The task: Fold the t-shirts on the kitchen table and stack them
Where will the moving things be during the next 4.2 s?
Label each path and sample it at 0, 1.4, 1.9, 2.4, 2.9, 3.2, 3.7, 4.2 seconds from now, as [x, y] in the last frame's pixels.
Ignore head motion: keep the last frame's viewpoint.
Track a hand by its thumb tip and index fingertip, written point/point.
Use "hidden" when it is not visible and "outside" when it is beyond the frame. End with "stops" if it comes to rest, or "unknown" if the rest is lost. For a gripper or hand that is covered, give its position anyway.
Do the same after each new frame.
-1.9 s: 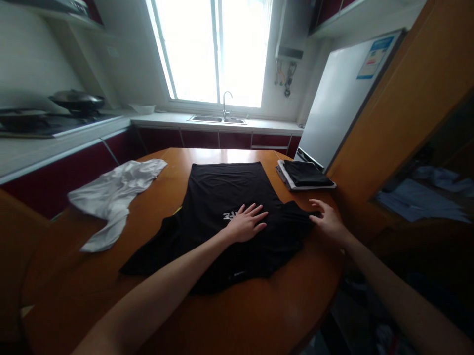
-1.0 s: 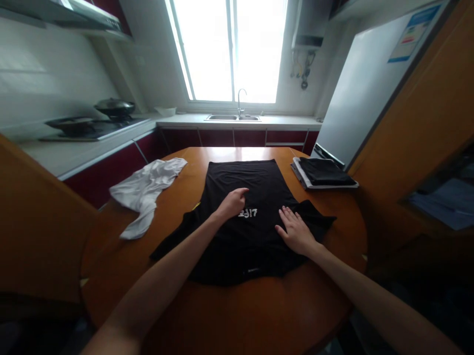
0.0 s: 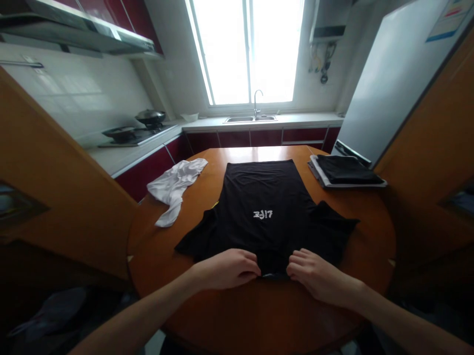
black t-shirt with white lettering: [263, 206] [262, 209] [264, 215] [264, 216] [263, 205] stops
left hand: [256, 276]/[261, 281] [241, 180]/[236, 175] [244, 167]/[241, 163] [233, 163]/[230, 161] [247, 211]/[250, 198] [252, 212]/[254, 200] [258, 225]/[262, 214] [254, 224]/[257, 213]
right hand: [294, 272]/[294, 280] [283, 180]/[286, 173] [277, 165]/[280, 160] [279, 163]/[283, 159] [255, 205]/[252, 193] [261, 210]/[260, 198] [262, 224]/[260, 211] [264, 224]/[262, 211]

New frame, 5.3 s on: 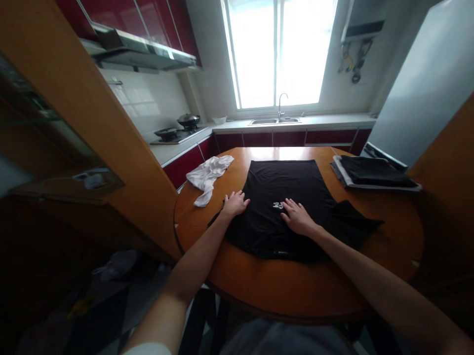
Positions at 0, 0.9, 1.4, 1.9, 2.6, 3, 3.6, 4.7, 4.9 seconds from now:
left hand: [250, 200]/[246, 196] [265, 174]/[260, 171] [263, 167]/[257, 165] unknown

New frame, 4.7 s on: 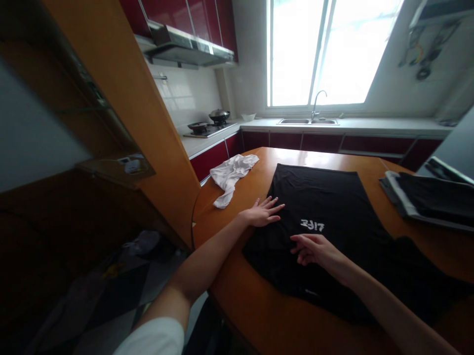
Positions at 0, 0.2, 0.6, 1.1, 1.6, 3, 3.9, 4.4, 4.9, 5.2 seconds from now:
left hand: [281, 219]/[284, 206] [283, 218]/[286, 203] [282, 232]/[286, 213] [271, 248]/[275, 226] [278, 207]/[280, 197] [274, 200]/[279, 193] [277, 202]/[283, 202] [285, 212]/[292, 209] [280, 204]/[285, 196] [264, 194]/[268, 195]
right hand: [294, 236]/[290, 240] [300, 233]/[295, 237] [304, 233]/[298, 237] [296, 230]/[289, 226] [276, 224]/[278, 208] [278, 221]/[280, 207] [295, 217]/[294, 206] [297, 218]/[296, 207] [298, 218]/[296, 206] [295, 216]/[291, 203]

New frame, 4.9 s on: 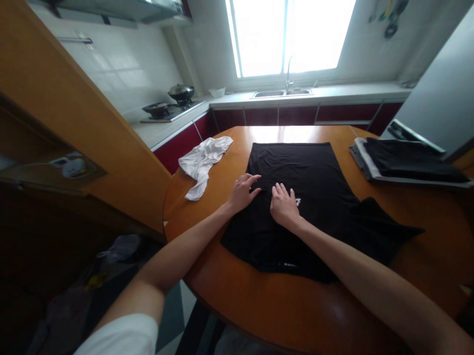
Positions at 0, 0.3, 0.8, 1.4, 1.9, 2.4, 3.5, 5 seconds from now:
left hand: [256, 187]/[261, 178] [239, 179]/[243, 179] [249, 185]/[253, 182] unknown
right hand: [275, 198]/[273, 186] [272, 197]/[268, 184] [258, 206]/[255, 194] [260, 205]/[260, 205] [276, 230]/[278, 225] [276, 224]/[272, 226] [280, 195]/[275, 185] [285, 181]/[279, 180]

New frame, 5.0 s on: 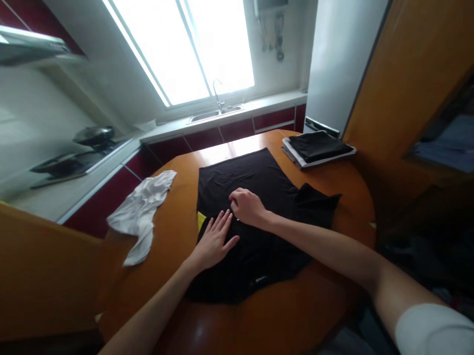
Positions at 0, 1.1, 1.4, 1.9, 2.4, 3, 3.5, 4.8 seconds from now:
left hand: [236, 237]/[233, 215] [238, 236]/[233, 213] [238, 236]/[233, 213] [237, 235]/[234, 212] [259, 226]/[268, 222] [258, 225]/[263, 224] [320, 255]/[322, 241] [290, 217]/[282, 201]
right hand: [233, 201]/[229, 200] [333, 198]/[331, 197] [295, 210]/[292, 192] [290, 189]/[280, 186] [287, 174]/[280, 175] [286, 177]/[279, 177] [297, 172]/[288, 171] [282, 179]/[280, 173]

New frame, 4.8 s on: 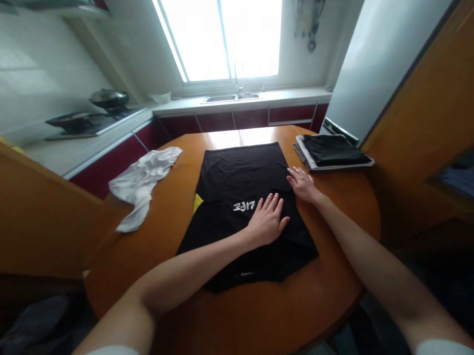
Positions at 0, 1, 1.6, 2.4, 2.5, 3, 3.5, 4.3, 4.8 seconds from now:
left hand: [288, 218]/[283, 200] [273, 185]/[271, 184] [261, 218]/[266, 202] [310, 252]/[309, 246] [307, 249]/[305, 248] [297, 215]/[301, 210] [281, 199]/[276, 185] [276, 192]/[274, 181] [271, 211]/[273, 208]
right hand: [288, 177]/[287, 171] [286, 183]/[283, 173] [291, 176]/[289, 171] [297, 171]/[293, 174] [297, 171]/[293, 174] [297, 173]/[290, 169] [286, 178]/[286, 170] [284, 182]/[283, 173] [283, 183]/[284, 174]

